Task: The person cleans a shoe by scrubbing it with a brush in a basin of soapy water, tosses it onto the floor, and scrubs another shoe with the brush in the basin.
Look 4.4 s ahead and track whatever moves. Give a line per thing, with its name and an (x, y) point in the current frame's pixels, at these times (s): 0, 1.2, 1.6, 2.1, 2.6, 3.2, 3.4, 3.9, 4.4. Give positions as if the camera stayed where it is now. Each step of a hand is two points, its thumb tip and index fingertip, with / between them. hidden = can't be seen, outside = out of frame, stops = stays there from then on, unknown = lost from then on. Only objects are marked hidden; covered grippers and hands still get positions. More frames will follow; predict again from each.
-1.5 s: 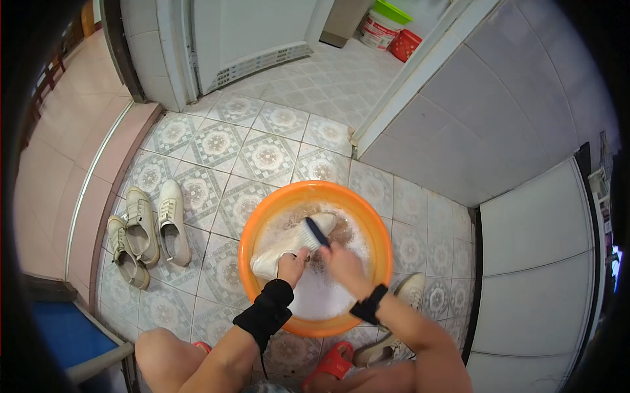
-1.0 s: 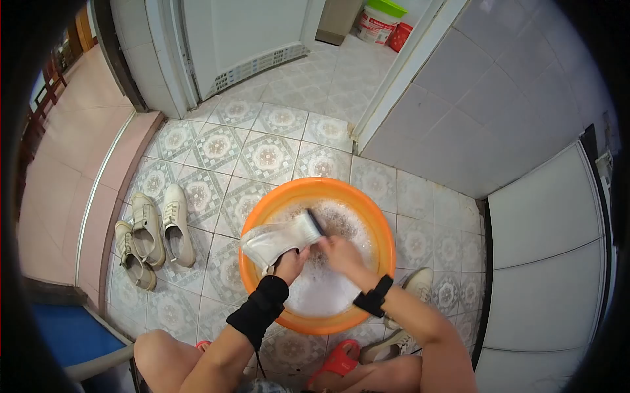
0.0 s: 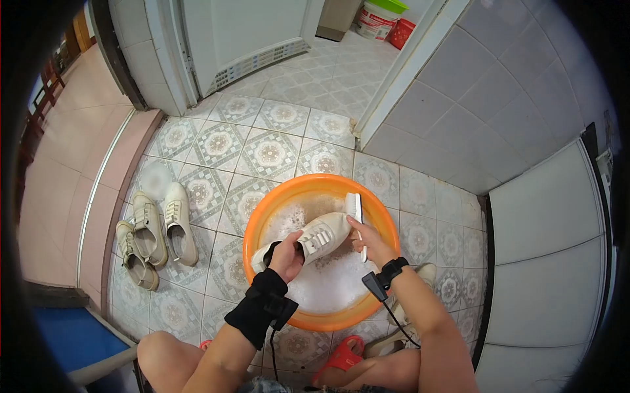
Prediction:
white canvas sneaker: (305, 242) (325, 223) (315, 236) (303, 252) (295, 245) (294, 240) (295, 237) (298, 238) (305, 241)
blue and white scrub brush: (356, 215) (379, 197) (365, 198) (344, 209) (325, 218) (323, 224) (330, 229) (346, 234) (337, 213)
black insole: (275, 253) (225, 224) (237, 225) stops
left hand: (298, 232)/(309, 233) (214, 230)/(203, 224) (315, 270)/(306, 258) (301, 258)/(292, 261) (301, 254)/(294, 241) (293, 258)/(291, 245) (302, 258)/(300, 246) (292, 236)/(298, 234) (317, 248)/(312, 252)
right hand: (351, 216)/(350, 228) (370, 204)/(370, 207) (358, 207)/(358, 212) (345, 221)/(350, 223) (328, 229)/(333, 229) (328, 232)/(335, 245) (335, 235)/(344, 243) (347, 239)/(353, 248) (339, 225)/(349, 231)

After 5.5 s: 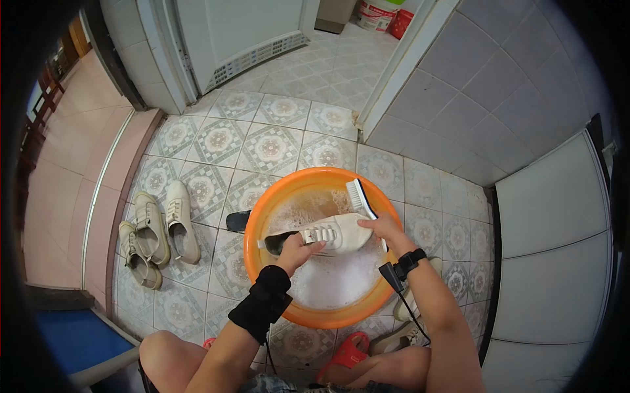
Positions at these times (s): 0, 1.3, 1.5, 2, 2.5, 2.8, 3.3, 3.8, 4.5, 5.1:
white canvas sneaker: (320, 236) (330, 234) (327, 234) (315, 235) (306, 223) (311, 222) (317, 230) (310, 222) (306, 234) (303, 233)
blue and white scrub brush: (363, 202) (386, 164) (369, 171) (314, 208) (307, 217) (293, 224) (340, 202) (293, 234) (319, 238) (357, 223)
left hand: (324, 242)/(322, 237) (302, 261)/(306, 242) (307, 259)/(308, 245) (302, 258)/(304, 246) (287, 247)/(290, 229) (288, 244)/(290, 226) (296, 250)/(298, 239) (291, 247)/(297, 244) (292, 232)/(296, 234) (287, 249)/(287, 245)
right hand: (359, 223)/(362, 221) (376, 190)/(378, 182) (371, 188)/(374, 178) (326, 220)/(336, 231) (317, 230)/(328, 238) (314, 233)/(325, 244) (339, 214)/(346, 226) (309, 239)/(322, 251) (326, 249)/(338, 256) (357, 232)/(364, 243)

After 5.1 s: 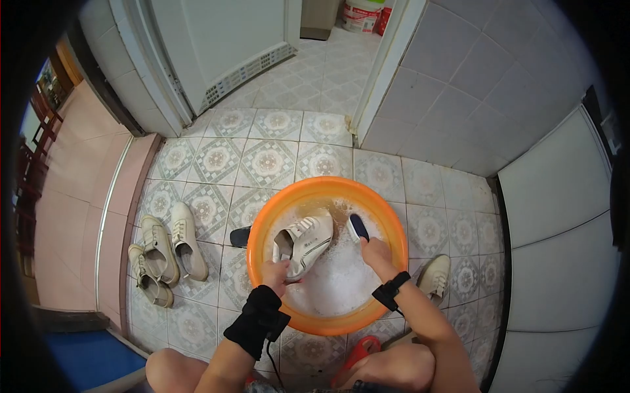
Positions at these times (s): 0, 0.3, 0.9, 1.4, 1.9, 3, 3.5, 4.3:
blue and white scrub brush: (357, 229) (321, 251) (340, 229) (318, 241) (308, 252) (304, 244) (329, 217) (334, 231)
left hand: (289, 260)/(289, 257) (288, 259)/(288, 257) (298, 259)/(296, 255) (296, 258)/(294, 253) (295, 260)/(292, 254) (295, 258)/(304, 261) (297, 260)/(306, 266) (279, 256)/(288, 254)
right hand: (357, 238)/(366, 248) (331, 261)/(342, 267) (341, 238)/(351, 245) (327, 253)/(339, 259) (321, 260)/(334, 265) (314, 261)/(323, 260) (335, 228)/(346, 231) (345, 244)/(349, 252)

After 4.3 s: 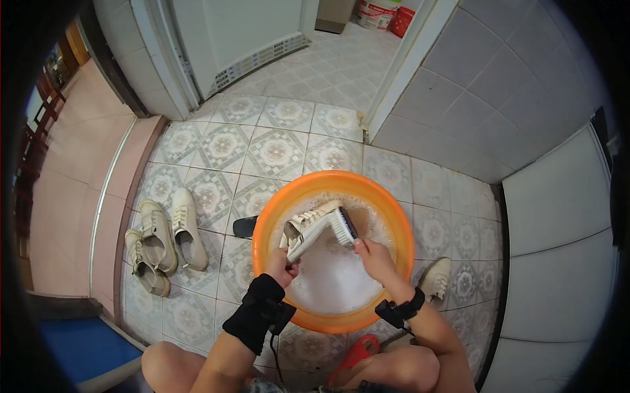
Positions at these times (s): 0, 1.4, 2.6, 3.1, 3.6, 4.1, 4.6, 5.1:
blue and white scrub brush: (345, 227) (353, 220) (343, 223) (326, 239) (313, 239) (340, 220) (321, 225) (358, 233)
left hand: (286, 250)/(295, 248) (292, 256)/(300, 253) (299, 239)/(305, 240) (303, 268)/(289, 235) (299, 270)/(287, 240) (305, 270)/(293, 240) (298, 263)/(294, 235) (304, 257)/(279, 231)
right hand: (356, 241)/(358, 249) (358, 230)/(365, 235) (349, 235)/(356, 243) (340, 251)/(346, 257) (325, 252)/(334, 257) (345, 231)/(353, 238) (327, 240)/(338, 244) (359, 239)/(365, 249)

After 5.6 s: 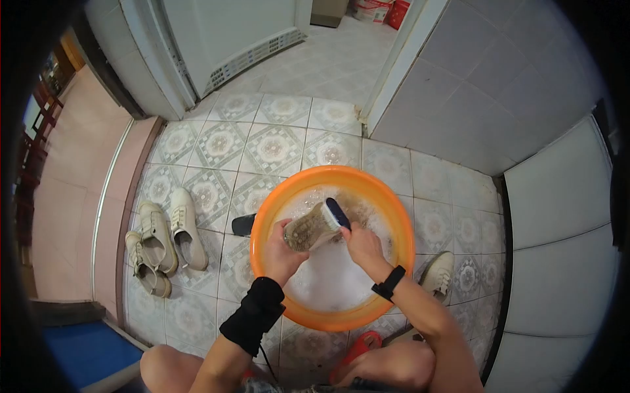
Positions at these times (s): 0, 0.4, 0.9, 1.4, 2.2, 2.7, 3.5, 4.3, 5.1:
white canvas sneaker: (310, 228) (320, 229) (319, 232) (327, 237) (326, 241) (324, 231) (351, 230) (347, 222) (344, 224)
blue and white scrub brush: (337, 215) (347, 212) (352, 207) (369, 226) (329, 238) (357, 223) (379, 209) (373, 198) (375, 198)
left hand: (308, 249)/(290, 222) (305, 254)/(301, 226) (301, 253)/(308, 231) (296, 257)/(299, 251) (301, 263)/(304, 250) (299, 248)/(311, 239) (338, 287)/(362, 268) (320, 262)/(306, 229) (321, 264)/(304, 234)
right hand: (336, 230)/(345, 233) (352, 224)/(360, 229) (358, 219)/(366, 225) (374, 237)/(383, 245) (338, 251)/(345, 258) (367, 235)/(370, 244) (364, 230)/(368, 221) (367, 233)/(365, 219) (368, 222)/(366, 210)

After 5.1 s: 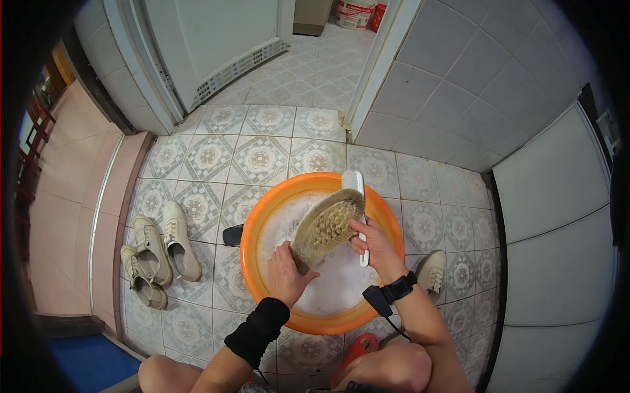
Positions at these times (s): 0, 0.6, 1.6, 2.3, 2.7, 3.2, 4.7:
white canvas sneaker: (328, 228) (295, 256) (294, 259) (291, 259) (293, 265) (287, 258) (290, 249)
blue and white scrub brush: (357, 201) (344, 235) (308, 217) (318, 223) (280, 236) (320, 234) (332, 232)
left hand: (309, 269)/(289, 240) (295, 248)/(287, 229) (295, 251)/(288, 227) (291, 252)/(283, 231) (293, 255)/(285, 230) (264, 233)/(270, 229) (264, 231)/(270, 225)
right hand: (351, 225)/(349, 214) (345, 244)/(348, 238) (321, 243)/(317, 222) (329, 245)/(328, 224) (307, 255)/(301, 234) (331, 252)/(329, 235) (338, 246)/(337, 232)

